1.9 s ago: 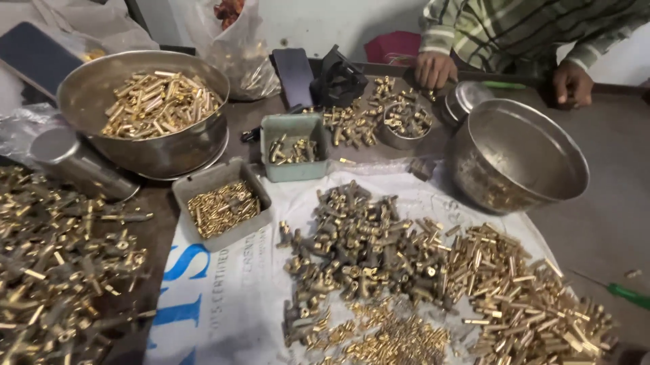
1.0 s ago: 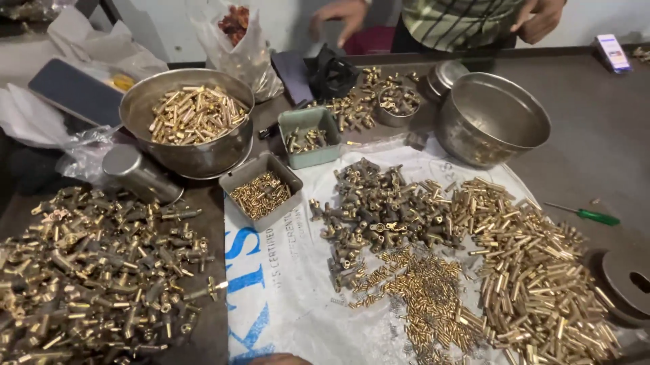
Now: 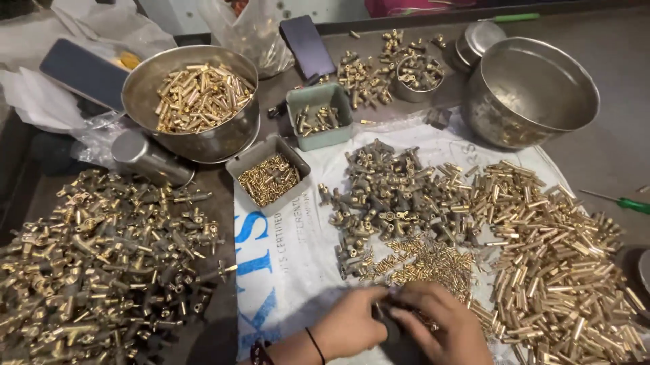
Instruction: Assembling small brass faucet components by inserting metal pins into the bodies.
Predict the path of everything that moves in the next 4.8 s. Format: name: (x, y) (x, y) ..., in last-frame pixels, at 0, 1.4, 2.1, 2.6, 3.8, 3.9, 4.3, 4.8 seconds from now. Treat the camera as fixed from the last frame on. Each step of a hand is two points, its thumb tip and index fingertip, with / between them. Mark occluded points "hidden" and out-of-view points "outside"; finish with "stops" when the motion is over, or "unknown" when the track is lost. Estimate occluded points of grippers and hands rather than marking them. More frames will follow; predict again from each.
brass faucet body: (384, 309) (384, 310) (380, 309) (381, 312) (391, 325) (392, 324) (387, 330) (356, 295)
left hand: (385, 330)/(399, 309) (392, 325)/(402, 323) (382, 323)/(389, 300) (395, 328)/(397, 321) (394, 337)/(395, 318) (392, 336)/(394, 318) (397, 321)/(399, 330) (351, 266)/(370, 297)
right hand: (408, 310)/(410, 295) (420, 328)/(418, 304) (410, 315)/(411, 300) (490, 249)/(489, 236) (419, 311)/(414, 307) (413, 315)/(412, 311) (404, 311)/(401, 306) (381, 258)/(383, 251)

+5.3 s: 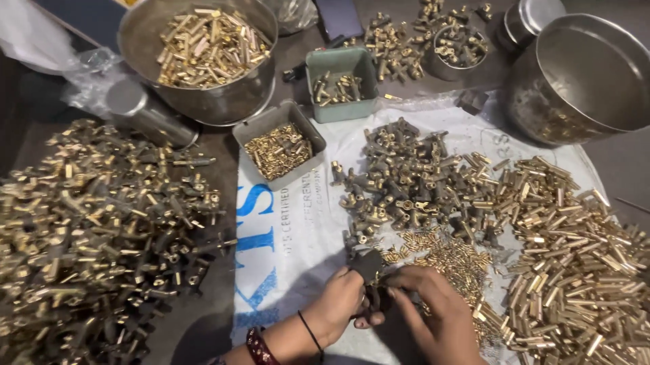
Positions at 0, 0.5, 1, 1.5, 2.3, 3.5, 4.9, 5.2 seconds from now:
brass faucet body: (371, 291) (372, 313) (384, 300) (396, 288) (401, 286) (394, 311) (369, 309) (368, 302)
left hand: (370, 263)/(386, 283) (376, 283)/(385, 306) (392, 295)/(401, 274) (407, 310)/(409, 296) (412, 303)/(425, 296) (413, 286)/(414, 312) (393, 284)/(391, 304) (393, 283)/(390, 297)
right hand: (396, 293)/(395, 282) (392, 309)/(398, 299) (437, 244)/(446, 233) (508, 267)/(500, 250) (499, 270)/(500, 251) (459, 240)/(458, 225) outside outside

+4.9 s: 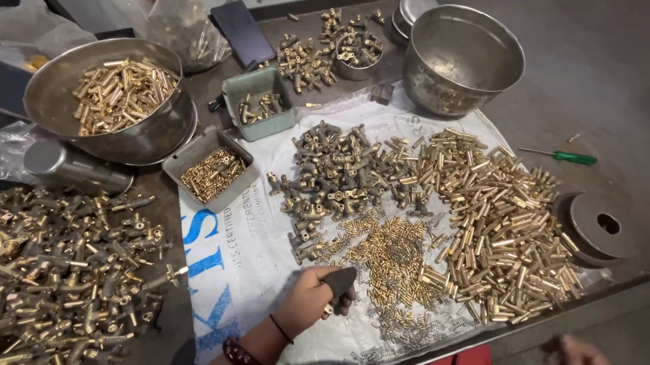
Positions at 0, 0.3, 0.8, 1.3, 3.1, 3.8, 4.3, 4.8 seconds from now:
brass faucet body: (331, 305) (328, 299) (327, 295) (326, 291) (331, 286) (312, 316) (312, 325) (317, 324)
left hand: (347, 276)/(351, 296) (346, 275)/(349, 289) (346, 271)/(349, 281) (345, 269)/(348, 279) (345, 269)/(355, 267) (331, 326)/(337, 328) (329, 337)/(333, 332) (339, 328)/(342, 331)
right hand: (560, 332)/(543, 338) (566, 334)/(549, 342) (554, 327)/(541, 333) (532, 336)/(526, 337) (597, 141)/(588, 133) (518, 214)/(498, 218) (456, 232)/(447, 233) unknown

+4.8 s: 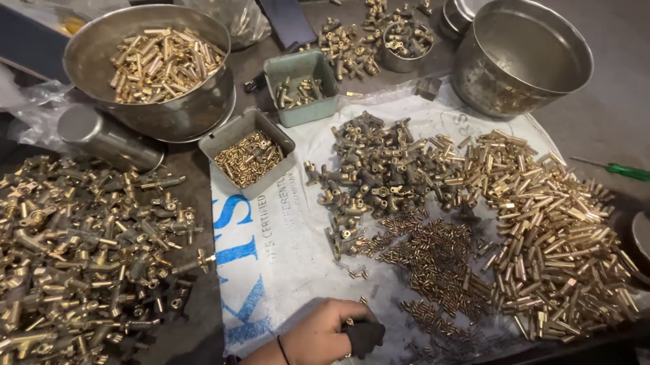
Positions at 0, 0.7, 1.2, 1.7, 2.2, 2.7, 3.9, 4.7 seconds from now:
brass faucet body: (348, 326) (353, 296) (371, 287) (385, 270) (382, 279) (374, 280) (384, 284) (351, 284)
left hand: (372, 334)/(374, 337) (373, 275)/(373, 286) (402, 293)/(393, 255) (392, 283)/(397, 273) (388, 293)/(393, 279) (389, 291)/(395, 285) (391, 296)/(384, 289) (358, 244)/(373, 271)

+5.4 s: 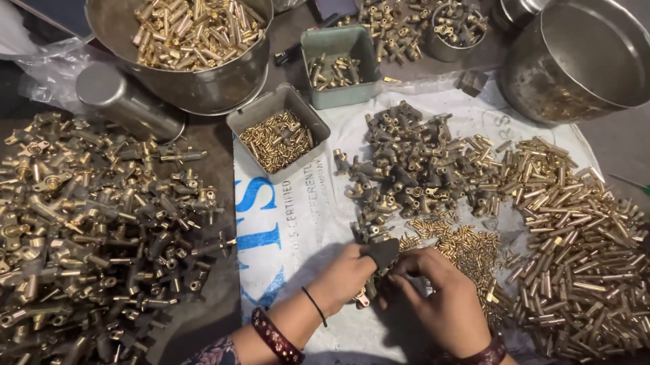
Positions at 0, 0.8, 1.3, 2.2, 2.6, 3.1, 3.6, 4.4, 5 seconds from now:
brass faucet body: hidden hidden (326, 249) (352, 259) (355, 257) (377, 268) (380, 275) (367, 283) (357, 266)
left hand: (383, 255)/(397, 266) (295, 264)/(310, 222) (335, 272)/(344, 244) (362, 276)/(367, 259) (364, 269)/(370, 254) (378, 285)/(389, 268) (380, 292)/(382, 277) (373, 253)/(382, 272) (366, 232)/(372, 267)
right hand: (400, 280)/(405, 268) (460, 188)/(470, 174) (369, 295)/(367, 278) (497, 194)/(496, 179) (510, 208)/(517, 201) (418, 265)/(417, 253) (401, 268)/(387, 260) (407, 234)/(403, 219) (418, 235)/(409, 224)

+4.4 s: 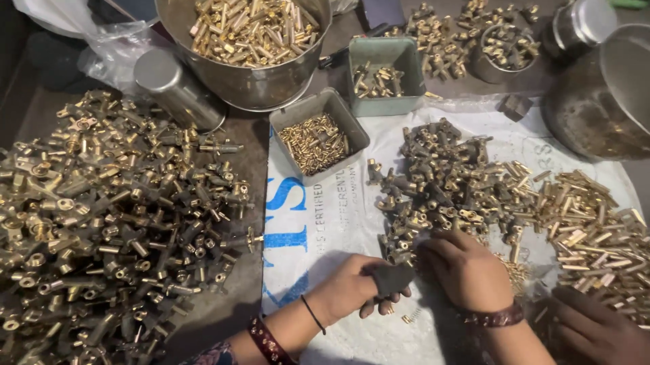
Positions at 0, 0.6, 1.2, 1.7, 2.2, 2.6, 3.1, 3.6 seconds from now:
brass faucet body: (387, 302) (379, 284) (372, 284) (374, 290) (385, 305) hidden hidden hidden
brass faucet body: hidden hidden hidden hidden (513, 226) (402, 267) (400, 298) (393, 296)
left hand: (397, 273)/(403, 293) (392, 251)/(394, 287) (378, 254)/(390, 275) (380, 257)/(389, 275) (392, 276)/(394, 299) (400, 289)/(414, 268) (403, 321)/(413, 304) (407, 317)/(410, 294)
right hand: (431, 257)/(427, 242) (440, 259)/(432, 247) (402, 284)/(401, 268) (393, 287)/(395, 276) (508, 232)/(520, 223) (455, 294)/(454, 280) (436, 316)/(437, 288) (441, 316)/(430, 293)

